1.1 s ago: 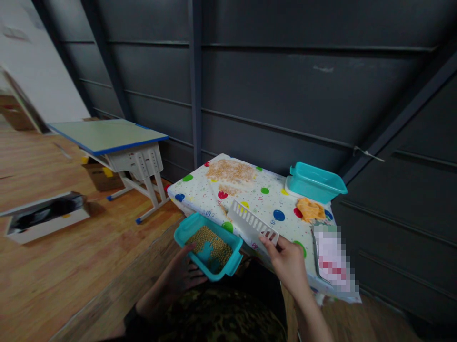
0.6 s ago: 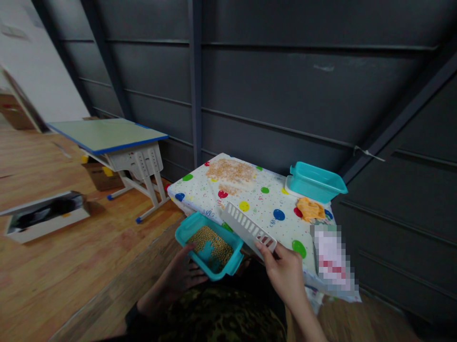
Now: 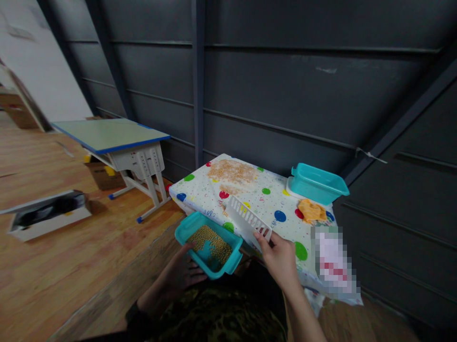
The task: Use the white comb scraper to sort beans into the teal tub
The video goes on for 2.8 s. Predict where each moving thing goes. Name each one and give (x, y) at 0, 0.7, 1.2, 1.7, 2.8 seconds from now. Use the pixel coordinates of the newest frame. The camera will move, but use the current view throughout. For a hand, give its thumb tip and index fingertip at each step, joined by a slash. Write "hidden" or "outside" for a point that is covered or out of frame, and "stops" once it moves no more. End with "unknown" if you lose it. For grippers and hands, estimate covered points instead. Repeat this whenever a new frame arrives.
white comb scraper: (247, 219) (248, 223) (251, 229) (249, 230) (244, 213)
right hand: (257, 229)/(257, 241) (256, 235)/(256, 246) (260, 241)/(258, 252) (259, 241)/(259, 254) (253, 221)/(254, 234)

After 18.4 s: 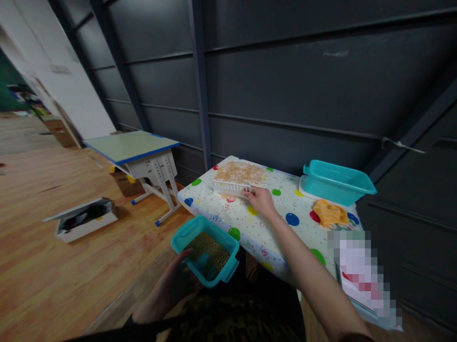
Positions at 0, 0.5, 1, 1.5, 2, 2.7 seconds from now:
white comb scraper: (231, 189) (228, 193) (224, 193) (226, 192) (224, 193) (223, 196)
right hand: (244, 191)/(247, 200) (242, 195)/(241, 201) (238, 198)/(239, 204) (236, 199)/(238, 204) (233, 200)/(236, 209) (231, 201)/(235, 211)

